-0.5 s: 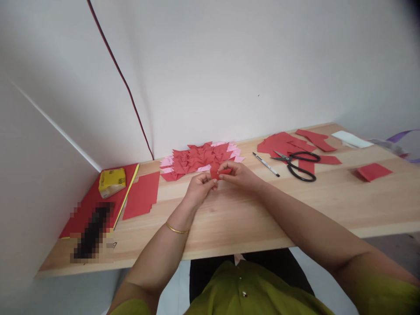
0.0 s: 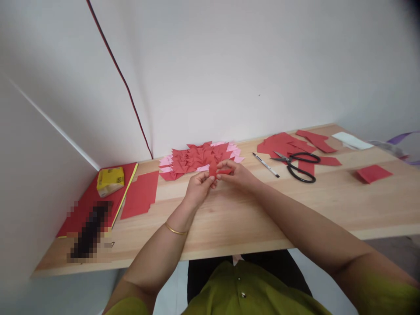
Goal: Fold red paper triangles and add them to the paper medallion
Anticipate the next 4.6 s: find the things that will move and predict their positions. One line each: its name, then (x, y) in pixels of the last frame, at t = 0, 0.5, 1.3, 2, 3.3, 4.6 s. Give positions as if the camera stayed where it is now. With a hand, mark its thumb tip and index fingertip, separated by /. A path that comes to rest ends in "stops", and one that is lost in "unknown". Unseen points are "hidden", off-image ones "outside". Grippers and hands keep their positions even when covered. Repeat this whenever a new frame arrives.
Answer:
small folded red paper: (214, 170) (217, 170) (219, 172) (219, 171) (222, 178) (215, 185)
left hand: (216, 177)/(215, 180) (217, 178)/(216, 179) (215, 178)/(211, 181) (215, 177)/(216, 181) (215, 179)/(213, 182) (209, 179)/(207, 181)
right hand: (218, 177)/(218, 170) (217, 177)/(216, 173) (217, 178)/(215, 173) (218, 176)/(220, 171) (219, 177)/(216, 173) (216, 180)/(214, 179)

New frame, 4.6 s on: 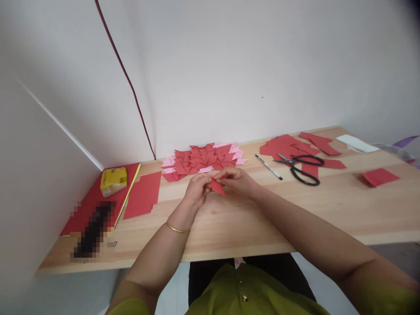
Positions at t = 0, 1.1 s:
small folded red paper: (217, 186) (225, 177)
left hand: (212, 180)/(209, 182) (219, 179)/(217, 181)

